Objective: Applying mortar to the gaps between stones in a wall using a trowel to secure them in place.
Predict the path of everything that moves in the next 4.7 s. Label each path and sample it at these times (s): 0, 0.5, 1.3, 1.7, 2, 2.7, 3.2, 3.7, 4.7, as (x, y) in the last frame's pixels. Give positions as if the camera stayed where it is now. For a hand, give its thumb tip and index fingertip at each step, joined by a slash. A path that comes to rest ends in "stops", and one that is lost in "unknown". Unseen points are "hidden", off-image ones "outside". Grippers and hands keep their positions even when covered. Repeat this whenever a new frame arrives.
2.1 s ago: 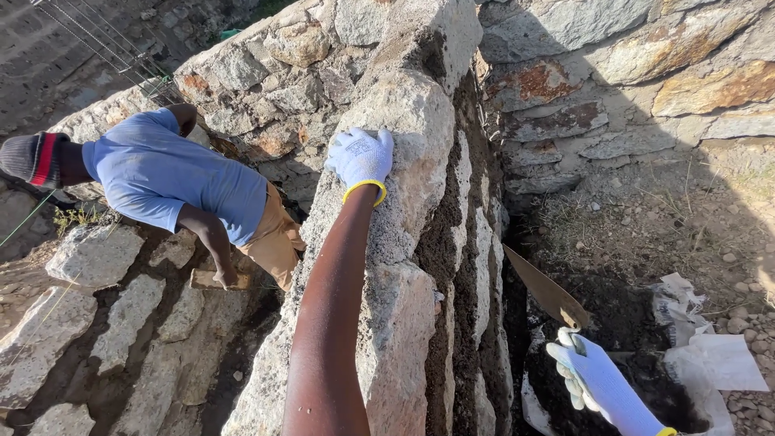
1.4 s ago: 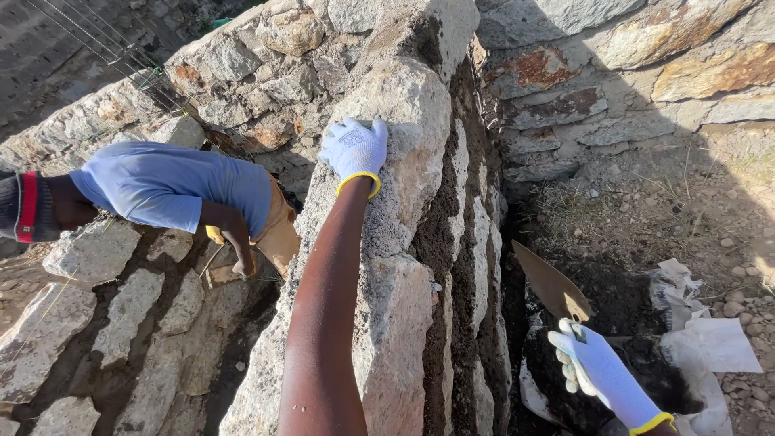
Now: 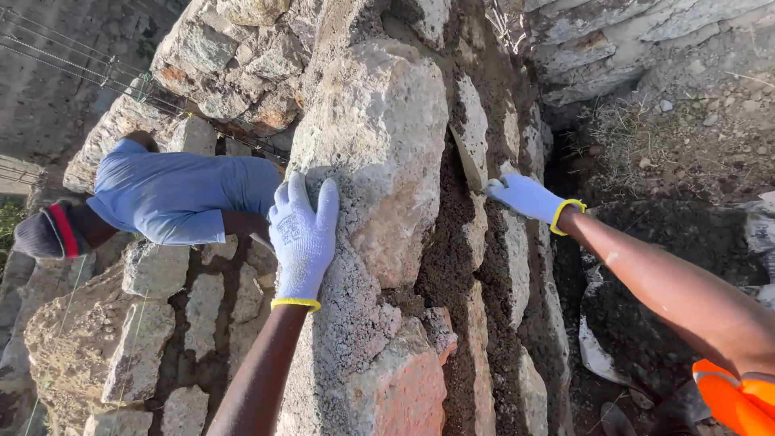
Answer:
pointed steel masonry trowel: (470, 166) (460, 194) (457, 240) (460, 275) (461, 294) (489, 228) (467, 172) (467, 212) (458, 306)
right hand: (491, 190)/(501, 204) (486, 236)/(495, 245) (482, 292)/(489, 298) (488, 322)/(495, 329) (495, 340)/(501, 347) (504, 262)/(516, 269) (489, 208)/(498, 212) (491, 257)/(499, 260) (493, 351)/(505, 352)

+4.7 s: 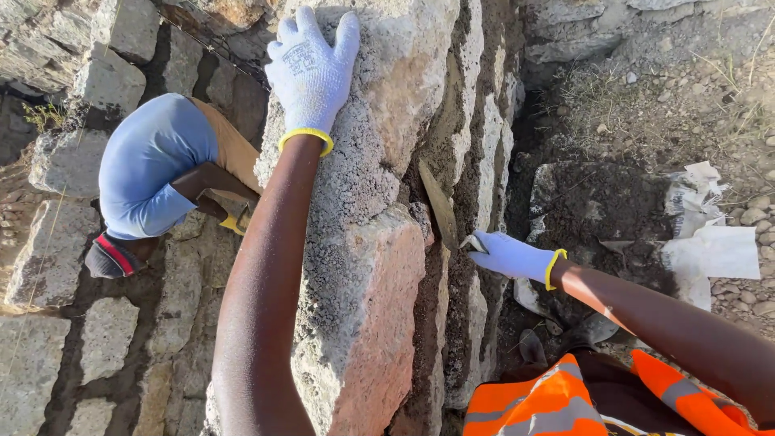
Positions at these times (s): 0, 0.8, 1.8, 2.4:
pointed steel masonry trowel: (442, 212) (465, 231) (468, 211) (443, 219)
right hand: (469, 255)/(480, 257) (523, 255)/(536, 253) (500, 251)/(498, 251) (477, 256)/(474, 246)

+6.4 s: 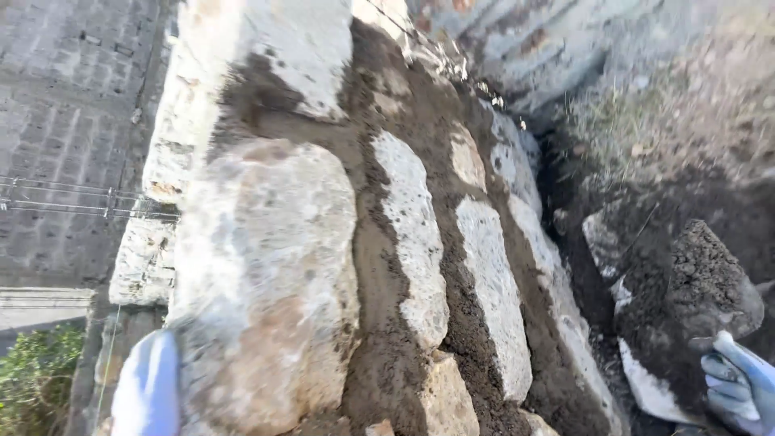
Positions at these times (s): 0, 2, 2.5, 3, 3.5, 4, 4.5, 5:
pointed steel masonry trowel: (714, 297) hidden (464, 9) (469, 165) (380, 108) (372, 127) (376, 154) (388, 191)
left hand: (161, 340)/(163, 335) (245, 201)/(231, 171) (246, 193)/(234, 167) (241, 196)/(229, 167) (242, 199)/(225, 169) (253, 198)/(228, 164) (255, 200)/(230, 167) (255, 197)/(234, 171)

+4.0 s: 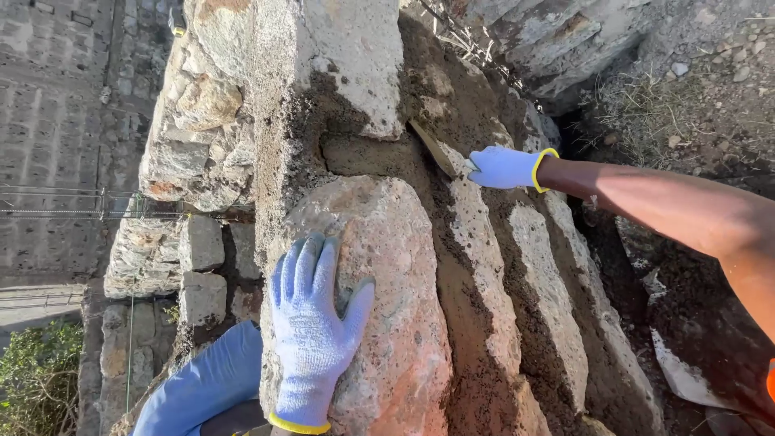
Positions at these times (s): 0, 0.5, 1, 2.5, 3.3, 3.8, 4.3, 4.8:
pointed steel masonry trowel: (436, 151) (445, 184) (470, 231) (482, 282) (492, 307) (491, 320) outside outside
right hand: (469, 173)/(488, 175) (478, 218)/(494, 224) (509, 258)/(520, 266) (537, 316)/(536, 305) (543, 360)/(542, 334) (532, 365)/(554, 365) outside/(577, 435) outside

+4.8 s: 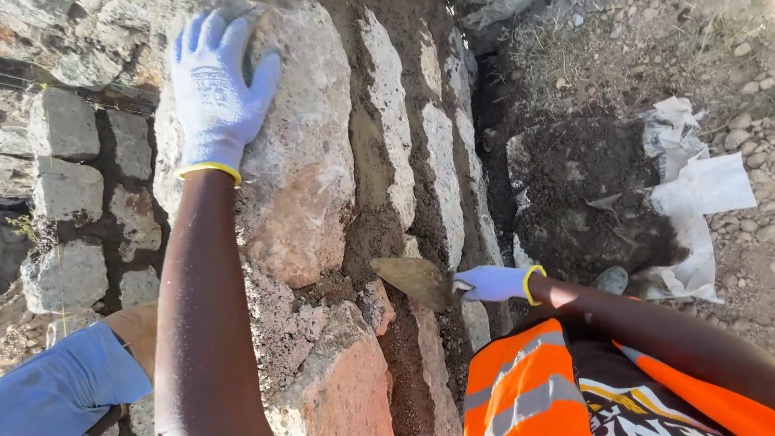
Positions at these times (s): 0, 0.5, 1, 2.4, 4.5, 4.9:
pointed steel masonry trowel: (418, 281) (674, 214) (720, 258) outside hidden outside
left hand: (272, 57)/(250, 23) (275, 62)/(259, 24) (277, 70)/(256, 30) (545, 51)/(547, 69) outside outside
right hand: (462, 298)/(461, 292) (683, 263)/(662, 252) (710, 287)/(717, 305) outside unknown

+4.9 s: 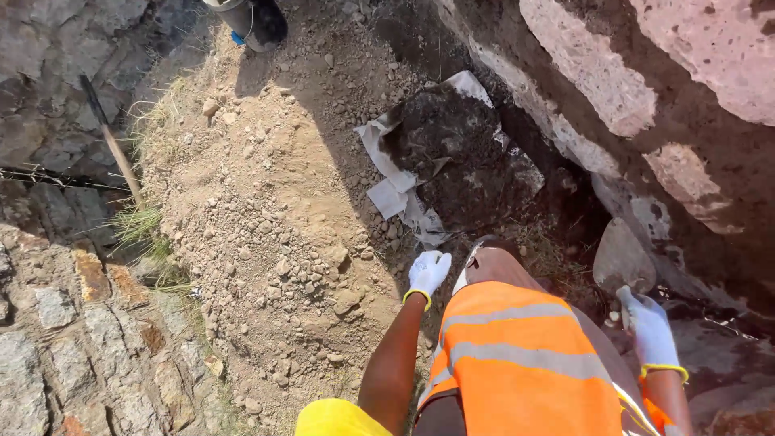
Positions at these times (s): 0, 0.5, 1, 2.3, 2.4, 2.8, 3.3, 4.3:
pointed steel masonry trowel: (622, 264) (648, 211) (566, 201) (609, 235) (614, 247) (611, 249) (614, 244) (600, 224)
left hand: (447, 258)/(444, 267) (427, 286)/(420, 300) (482, 222)/(477, 224) (557, 164)/(553, 161) stops
right hand: (618, 291)/(623, 300) (630, 269)/(636, 269) (562, 223)/(565, 227) (601, 249)/(605, 254) (610, 260)/(614, 266) (611, 257)/(606, 271) (614, 253)/(605, 267) (602, 236)/(600, 252)

